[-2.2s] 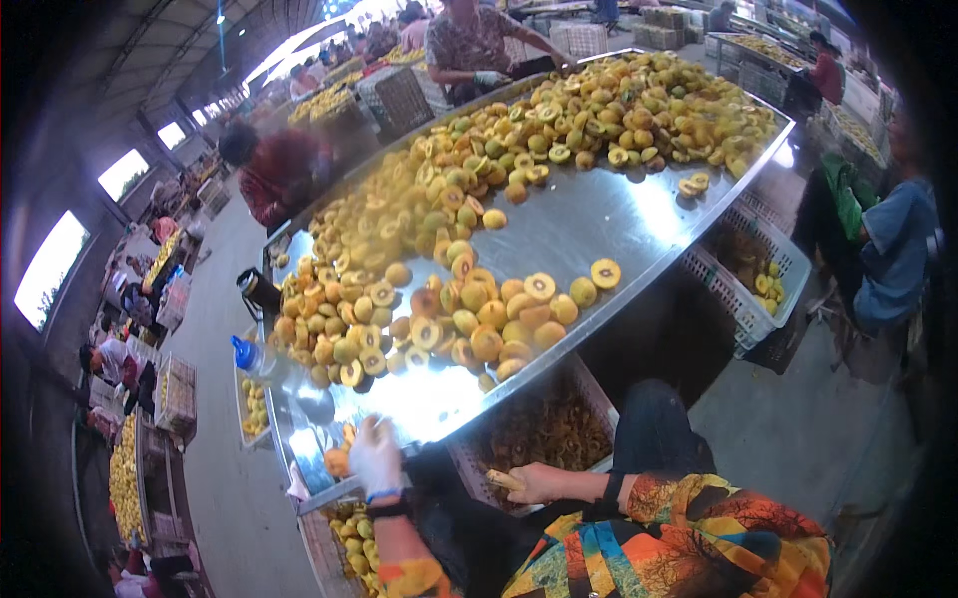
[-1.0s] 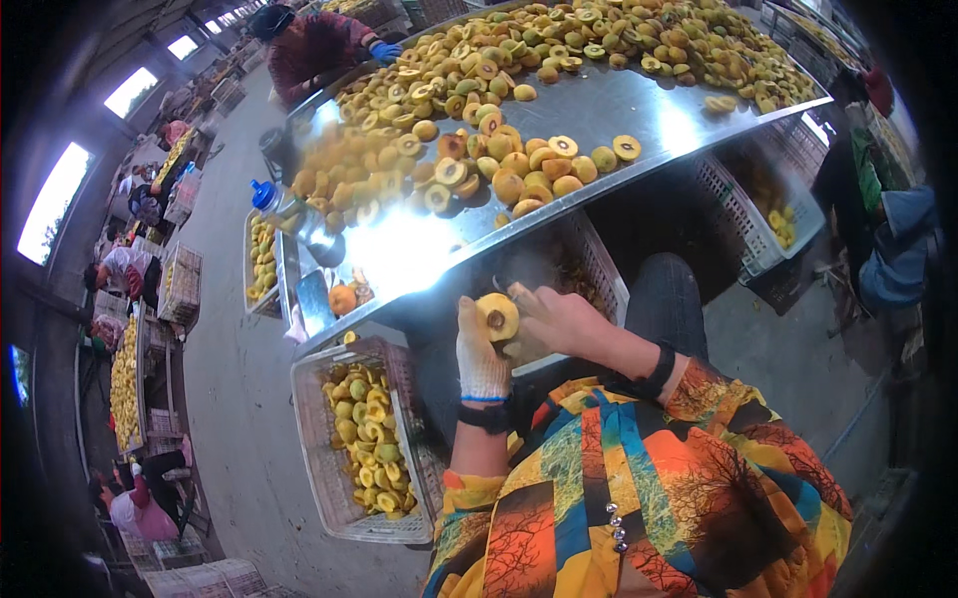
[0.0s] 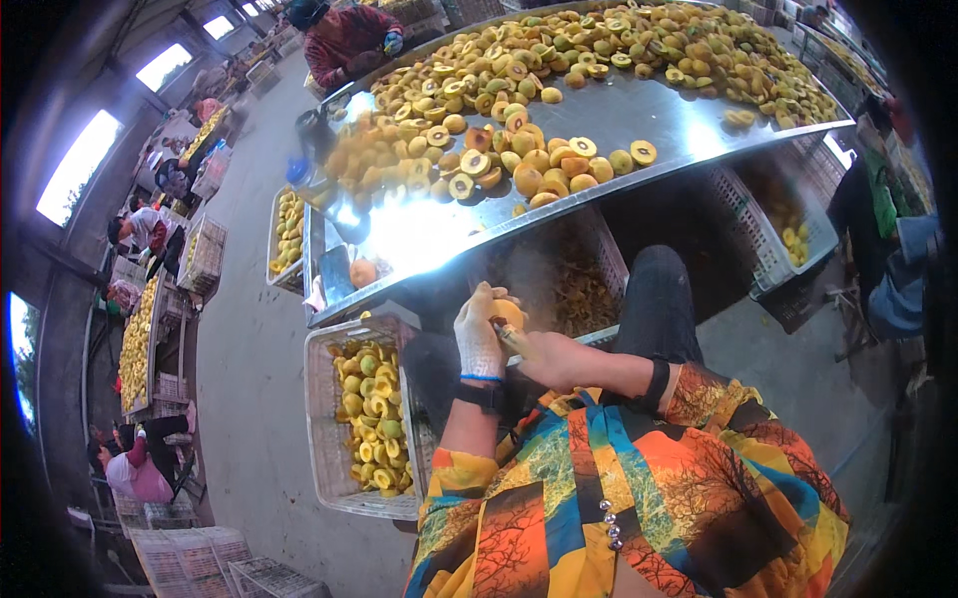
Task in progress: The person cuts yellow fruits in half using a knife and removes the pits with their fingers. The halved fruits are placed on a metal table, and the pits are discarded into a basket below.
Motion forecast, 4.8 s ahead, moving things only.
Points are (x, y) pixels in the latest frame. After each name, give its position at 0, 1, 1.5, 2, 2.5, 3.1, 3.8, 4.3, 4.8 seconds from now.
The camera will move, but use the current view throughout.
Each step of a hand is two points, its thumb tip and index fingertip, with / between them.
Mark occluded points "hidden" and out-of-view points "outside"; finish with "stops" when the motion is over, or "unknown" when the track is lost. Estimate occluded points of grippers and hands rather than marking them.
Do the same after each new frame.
wooden-handled pitting knife: (510, 338) (524, 321) (557, 292) (534, 223) (525, 274) (524, 288) (526, 249) (507, 286) (506, 297)
pair of yellow peach halves: hidden hidden hidden (508, 240) (500, 264) (512, 268) (500, 262) (488, 269) (493, 274)
left hand: (482, 285)/(501, 294) (346, 318)/(329, 317) (478, 196)/(467, 184) (515, 253)/(513, 226) (471, 251)/(494, 253) (489, 249)/(505, 252) (471, 256)/(486, 248) (449, 252)/(480, 251) (471, 246)/(492, 257)
right hand: (520, 365)/(526, 356) (527, 342)/(538, 336) (554, 315)/(568, 309) (515, 230)/(521, 243) (524, 296)/(540, 284) (531, 309)/(541, 303) (507, 262)/(515, 274) (504, 305)/(524, 301) (510, 317)/(518, 313)

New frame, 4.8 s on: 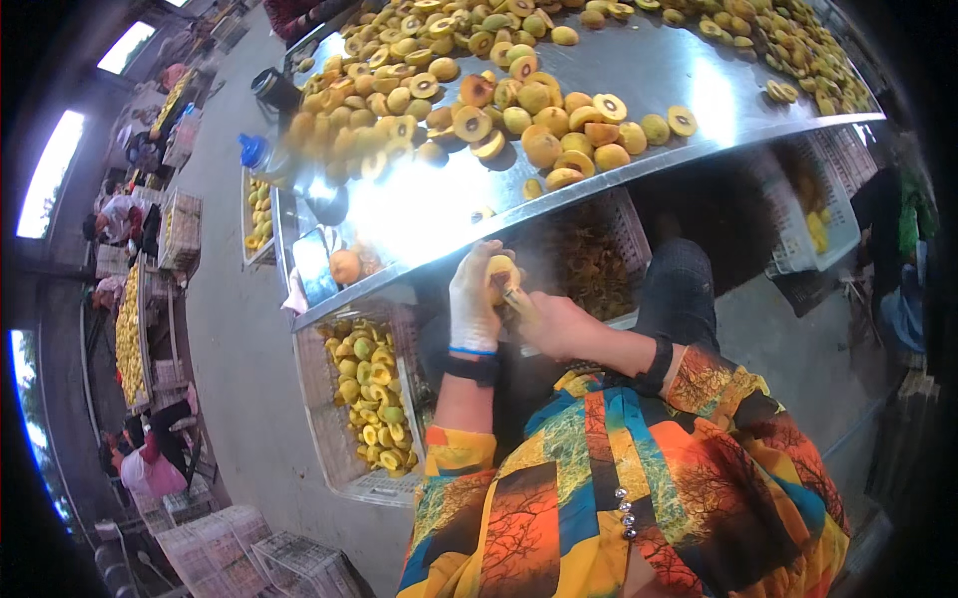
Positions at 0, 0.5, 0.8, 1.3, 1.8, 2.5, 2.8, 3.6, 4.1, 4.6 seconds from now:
wooden-handled pitting knife: (516, 300) (518, 308) (524, 295) (542, 299) (571, 203) (544, 258) (536, 275) (529, 308) (523, 313) (528, 307)
pair of yellow peach halves: (501, 277) (513, 281) (373, 331) hidden hidden hidden hidden hidden hidden hidden
yellow peach half: hidden hidden hidden hidden (491, 161) (502, 273) (513, 272) (518, 291) (515, 285) (522, 276)
left hand: (473, 244)/(498, 253) (490, 247)/(513, 256) (359, 307)/(378, 301) (483, 152)/(461, 112) (520, 185)/(501, 145) (474, 264)/(506, 260) (472, 254)/(507, 251) (509, 252)/(522, 261) (494, 250)/(512, 261) (505, 242)/(518, 254)
right hand: (522, 328)/(530, 319) (523, 344)/(524, 339) (536, 348)/(542, 341) (551, 325)/(557, 308) (555, 228)/(561, 198) (535, 274)/(536, 256) (544, 296)/(554, 285) (548, 333)/(551, 319) (526, 342)/(527, 340) (528, 339)/(530, 337)

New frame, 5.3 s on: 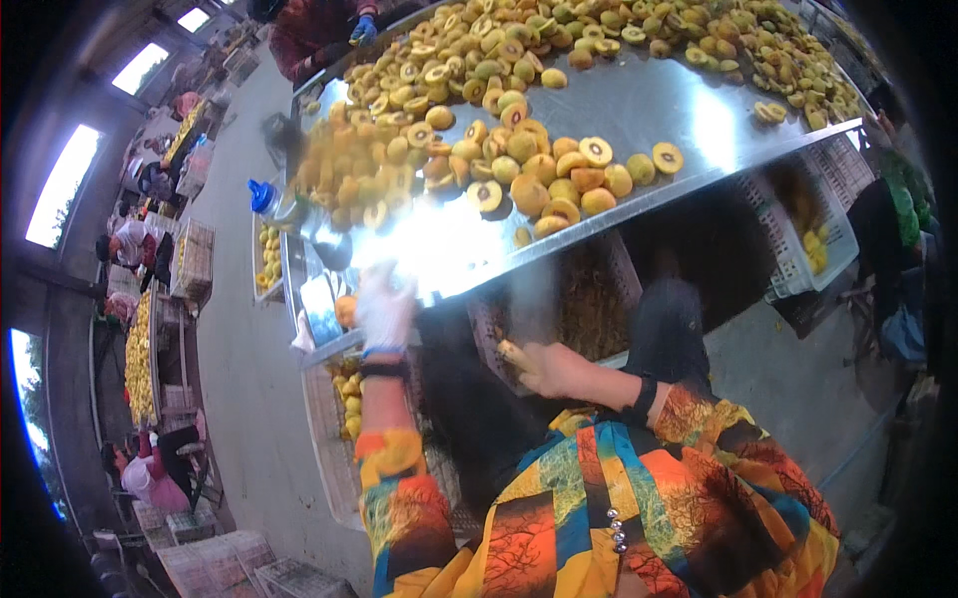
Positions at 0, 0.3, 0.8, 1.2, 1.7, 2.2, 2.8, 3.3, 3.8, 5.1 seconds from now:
wooden-handled pitting knife: (512, 353) (523, 325) (543, 269) (522, 313) (518, 349) (512, 355) (532, 351) (580, 313) (528, 293) (513, 356)
yellow peach half: (484, 196) (494, 226) (517, 297) (494, 323) (504, 333) (501, 329) hidden hidden hidden hidden
yellow peach half: (551, 226) (551, 226) (551, 226) (551, 226) (551, 226) (551, 226) (551, 226) (543, 211) (501, 309) (505, 325)
left hand: (410, 282)/(390, 264) (501, 207)/(497, 188) (528, 316)/(501, 256) (456, 300)/(482, 295) (482, 296)/(500, 303) (478, 298)/(493, 308) (386, 334)/(372, 331) (547, 200)/(543, 199) (462, 290)/(487, 281) (480, 288)/(498, 304)
right hand: (522, 380)/(530, 362) (554, 353)/(564, 338) (524, 289)/(525, 284) (516, 346)/(538, 328) (520, 378)/(537, 362) (508, 381)/(520, 377) (537, 380)/(549, 363) (570, 340)/(584, 322) (514, 311)/(528, 298) (514, 380)/(516, 373)

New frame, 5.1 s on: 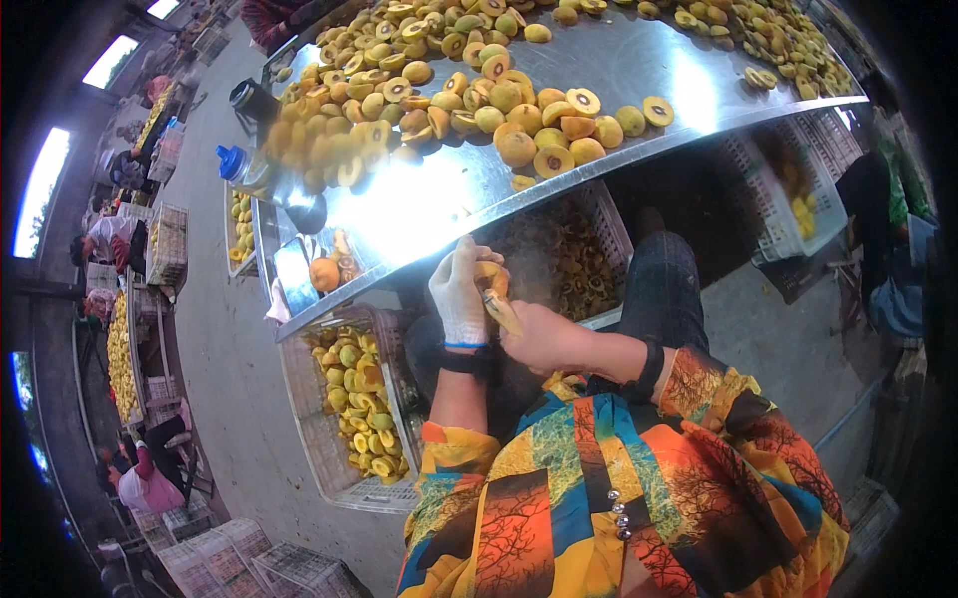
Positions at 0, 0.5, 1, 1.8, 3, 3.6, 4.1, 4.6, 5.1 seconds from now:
wooden-handled pitting knife: (501, 312) (522, 307) (531, 298) (509, 265) (495, 290) (523, 312) (517, 311) (514, 302) (510, 306)
yellow peach half: (491, 280) (388, 325) hidden hidden hidden hidden hidden hidden hidden
orange-yellow peach halves: (516, 148) (516, 148) (508, 139) (485, 251) (492, 301) (485, 309) (494, 298) (493, 280) (500, 272)
left hand: (463, 240)/(483, 257) (351, 299)/(372, 301) (505, 172)/(514, 145) (429, 238)/(472, 223) (447, 267)/(488, 278) (421, 273)/(484, 276) (432, 274)/(486, 273) (452, 254)/(487, 244) (476, 239)/(495, 249)
right hand: (503, 338)/(505, 331) (539, 332)/(538, 323) (545, 320)/(552, 303) (517, 296)/(532, 278) (502, 312)/(508, 293) (524, 337)/(542, 318) (529, 340)/(541, 325) (514, 333)/(523, 319) (505, 336)/(512, 333)

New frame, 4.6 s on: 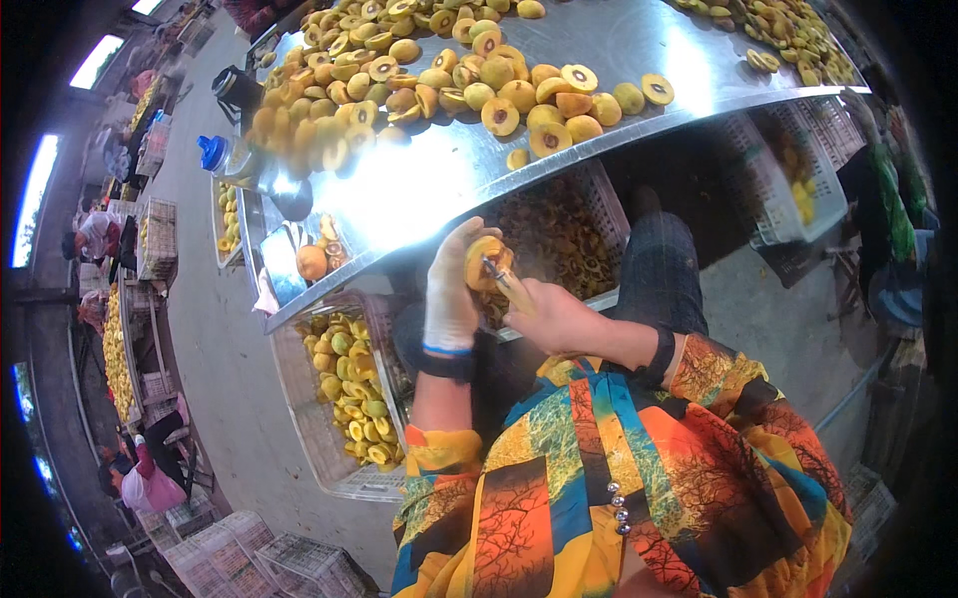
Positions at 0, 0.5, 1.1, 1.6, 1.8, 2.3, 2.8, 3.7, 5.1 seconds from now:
wooden-handled pitting knife: (509, 287) (505, 292) (462, 312) (459, 327) (478, 293) (514, 282) (573, 229) (520, 275) (492, 265)
orange-yellow peach halves: (486, 265) (495, 256) (443, 279) (435, 283) (363, 318) hidden hidden hidden hidden
yellow peach half: (500, 117) (500, 117) (500, 117) (500, 117) (500, 117) (500, 117) (480, 135) (479, 310) (467, 282)
left hand: (443, 238)/(480, 226) (468, 221)/(488, 231) (391, 255)/(431, 253) (390, 257)/(429, 256) (322, 303)/(350, 295) (458, 126)/(444, 116) (476, 130)/(469, 122) (441, 286)/(473, 281) (427, 284)/(450, 254)
right hand: (509, 319)/(518, 304) (500, 323)/(507, 320) (471, 358)/(468, 348) (461, 348)/(447, 318) (484, 319)/(486, 302) (531, 311)/(540, 294) (561, 257)/(577, 243) (521, 305)/(537, 278) (470, 291)/(483, 294)

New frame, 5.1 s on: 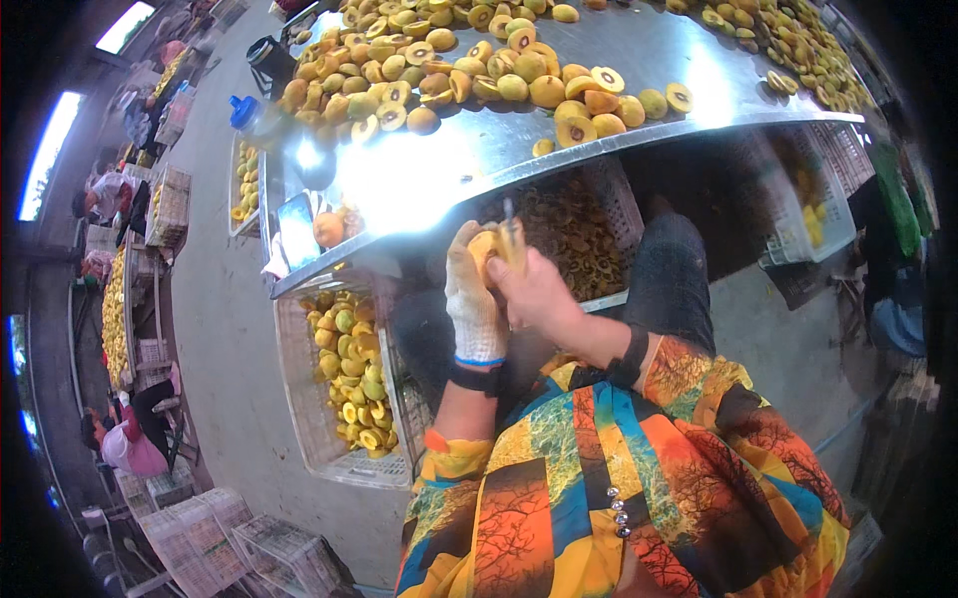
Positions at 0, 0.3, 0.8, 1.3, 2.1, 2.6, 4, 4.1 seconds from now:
wooden-handled pitting knife: (512, 242) (503, 276) (507, 298) (511, 304) (579, 232) (643, 207) (541, 281) (543, 283)
yellow peach half: (486, 256) (469, 259) (494, 267) (501, 270) hidden hidden hidden hidden
yellow peach half: (575, 132) (575, 132) (575, 132) (575, 132) (575, 132) (571, 135) (537, 245) (538, 248)
left hand: (448, 249)/(471, 228) (419, 246)/(455, 232) (467, 235)/(494, 240) (475, 226)/(500, 247) (464, 157)/(447, 135) (576, 136)/(565, 113) (516, 197)/(536, 219) (513, 198)/(536, 220)
right hand: (488, 265)/(499, 271) (502, 306)/(526, 291) (522, 327)/(528, 309) (513, 335)/(514, 334) (576, 260)/(590, 248) (624, 227)/(638, 207) (543, 311)/(549, 305) (543, 315)/(546, 312)

